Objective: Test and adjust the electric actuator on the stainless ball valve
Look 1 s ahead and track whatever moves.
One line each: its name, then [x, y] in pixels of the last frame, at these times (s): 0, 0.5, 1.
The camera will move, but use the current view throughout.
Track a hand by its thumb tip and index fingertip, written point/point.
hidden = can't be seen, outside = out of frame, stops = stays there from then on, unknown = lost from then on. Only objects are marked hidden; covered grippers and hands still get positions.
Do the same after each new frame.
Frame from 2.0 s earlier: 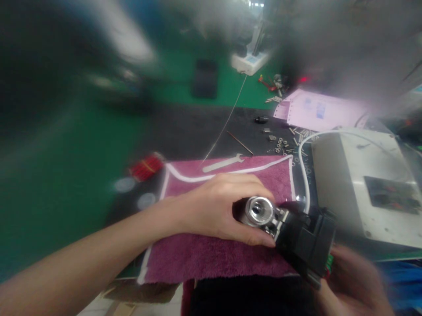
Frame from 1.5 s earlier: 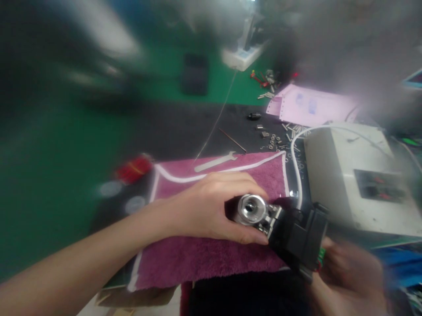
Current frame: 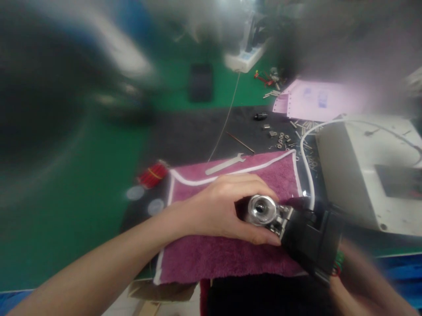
right hand: [315, 256]/[324, 247] [312, 257]/[320, 248] [318, 254]/[342, 245]

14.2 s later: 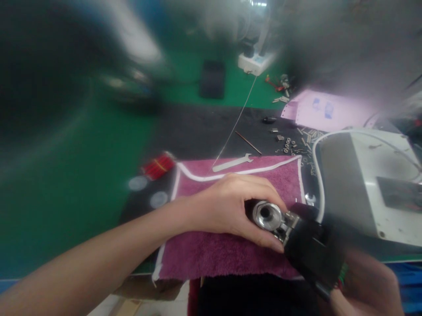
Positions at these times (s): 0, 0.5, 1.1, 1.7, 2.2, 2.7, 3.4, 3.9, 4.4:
black electric actuator with stainless ball valve: [305, 244] [310, 235] [292, 174] [305, 190] [318, 181] [263, 203] [276, 189] [260, 185] [248, 182]
left hand: [278, 253]/[287, 222] [282, 240]/[284, 210] [261, 166]/[262, 182] [266, 211]/[272, 158] [271, 253]/[280, 151] [245, 255]/[277, 157] [250, 180]/[259, 152] [224, 238]/[257, 140] [220, 175]/[242, 138]
right hand: [309, 264]/[339, 258] [312, 257]/[336, 251] [290, 231]/[353, 176] [299, 229]/[341, 154] [299, 198]/[352, 168] [266, 259]/[307, 208] [265, 239]/[313, 214] [242, 256]/[316, 231] [337, 295]/[377, 268]

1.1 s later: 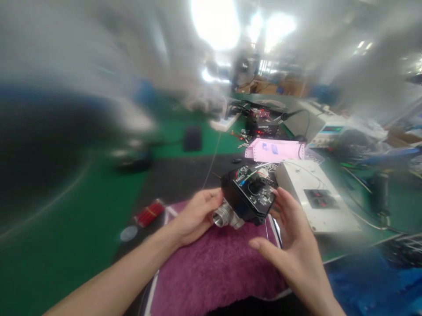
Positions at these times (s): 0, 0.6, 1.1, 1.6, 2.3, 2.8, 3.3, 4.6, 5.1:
black electric actuator with stainless ball valve: [246, 198] [254, 207] [261, 200] [231, 224] [239, 211] [228, 211] [224, 211] [231, 210] [230, 213]
left hand: [225, 197]/[231, 208] [233, 228]/[235, 190] [244, 265]/[236, 185] [222, 267]/[236, 189] [220, 208]/[227, 187] [206, 257]/[224, 179] [200, 209]/[216, 179] [209, 201]/[229, 179] [211, 194]/[230, 180]
right hand: [251, 240]/[279, 192] [250, 233]/[269, 181] [248, 213]/[281, 187] [236, 265]/[263, 221] [235, 250]/[264, 224] [222, 274]/[263, 233] [284, 278]/[287, 242] [316, 171]/[316, 167] unknown

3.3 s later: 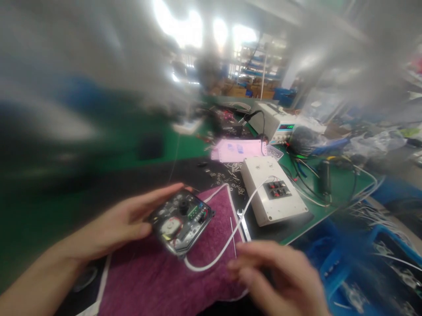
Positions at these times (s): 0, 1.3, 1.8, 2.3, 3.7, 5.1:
black electric actuator with stainless ball valve: [183, 221] [187, 219] [186, 222] [186, 220] [182, 209] [180, 206]
left hand: [150, 226]/[174, 188] [159, 214]/[186, 186] [160, 206]/[187, 186] [161, 196]/[187, 185] [161, 188]/[179, 183] [159, 187]/[172, 184]
right hand: [238, 277]/[235, 241] [274, 166]/[275, 163] unknown

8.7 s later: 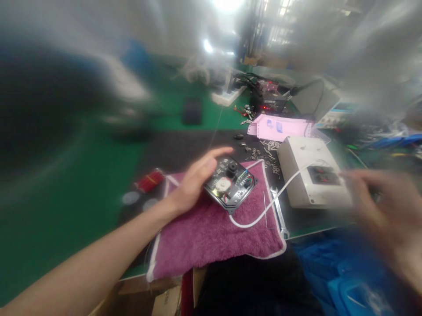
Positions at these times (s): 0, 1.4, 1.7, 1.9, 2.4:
thin metal rod tool: [265, 210] hidden [277, 210] [265, 207] [252, 200]

